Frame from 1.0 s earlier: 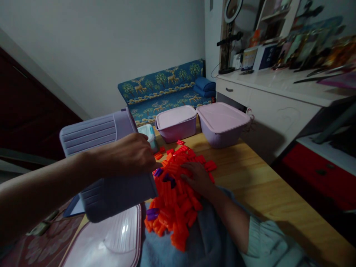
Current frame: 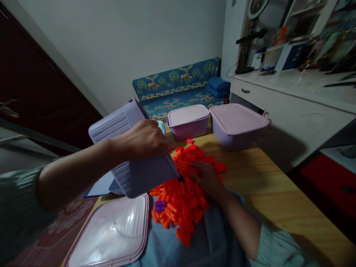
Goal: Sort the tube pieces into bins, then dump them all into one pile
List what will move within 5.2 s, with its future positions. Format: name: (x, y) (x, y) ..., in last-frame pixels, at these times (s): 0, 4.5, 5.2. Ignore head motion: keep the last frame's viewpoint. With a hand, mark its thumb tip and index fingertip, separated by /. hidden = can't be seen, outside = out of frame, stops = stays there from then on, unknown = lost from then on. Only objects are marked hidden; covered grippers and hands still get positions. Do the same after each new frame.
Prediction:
long purple ribbed bin: hidden (282, 202) (248, 200)
right hand: (190, 173)/(190, 165) (286, 201)/(263, 178) (226, 135)/(230, 130)

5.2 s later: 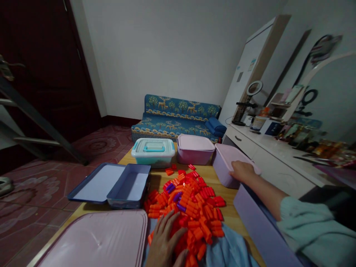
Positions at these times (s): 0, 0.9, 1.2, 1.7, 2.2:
large pink lid: (236, 158) (235, 157) (236, 154) (237, 152) (246, 145)
right hand: (231, 172)/(233, 168) (233, 169)/(233, 168) (235, 167)/(235, 165) (244, 163)/(244, 160) (253, 156)/(254, 155)

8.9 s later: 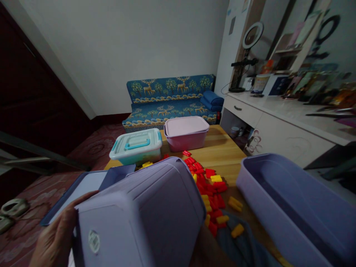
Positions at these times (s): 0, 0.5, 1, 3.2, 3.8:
lilac bin with sticker: (139, 219) (141, 209) (142, 198) (176, 259) (160, 252)
left hand: (76, 203)/(93, 195) (89, 202)/(93, 189) (92, 185)/(97, 177) (106, 223)/(124, 196) (86, 251)/(101, 202)

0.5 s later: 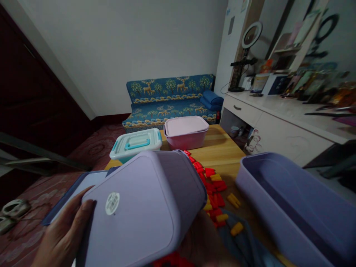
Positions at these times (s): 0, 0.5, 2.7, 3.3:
lilac bin with sticker: (142, 208) (143, 197) (177, 256) (161, 249)
left hand: (91, 201)/(94, 189) (94, 184)/(98, 176) (108, 221)/(125, 195) (89, 247)/(102, 201)

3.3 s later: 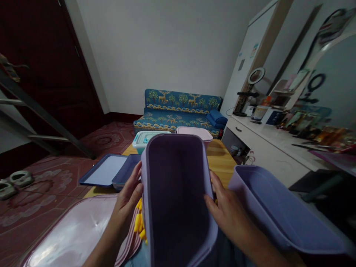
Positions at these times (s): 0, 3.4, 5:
lilac bin with sticker: (178, 199) (231, 158) (214, 151)
left hand: (144, 182)/(141, 167) (134, 210)/(139, 200) unknown
right hand: (206, 194)/(204, 172) (239, 154)/(240, 149) (211, 137)/(212, 135)

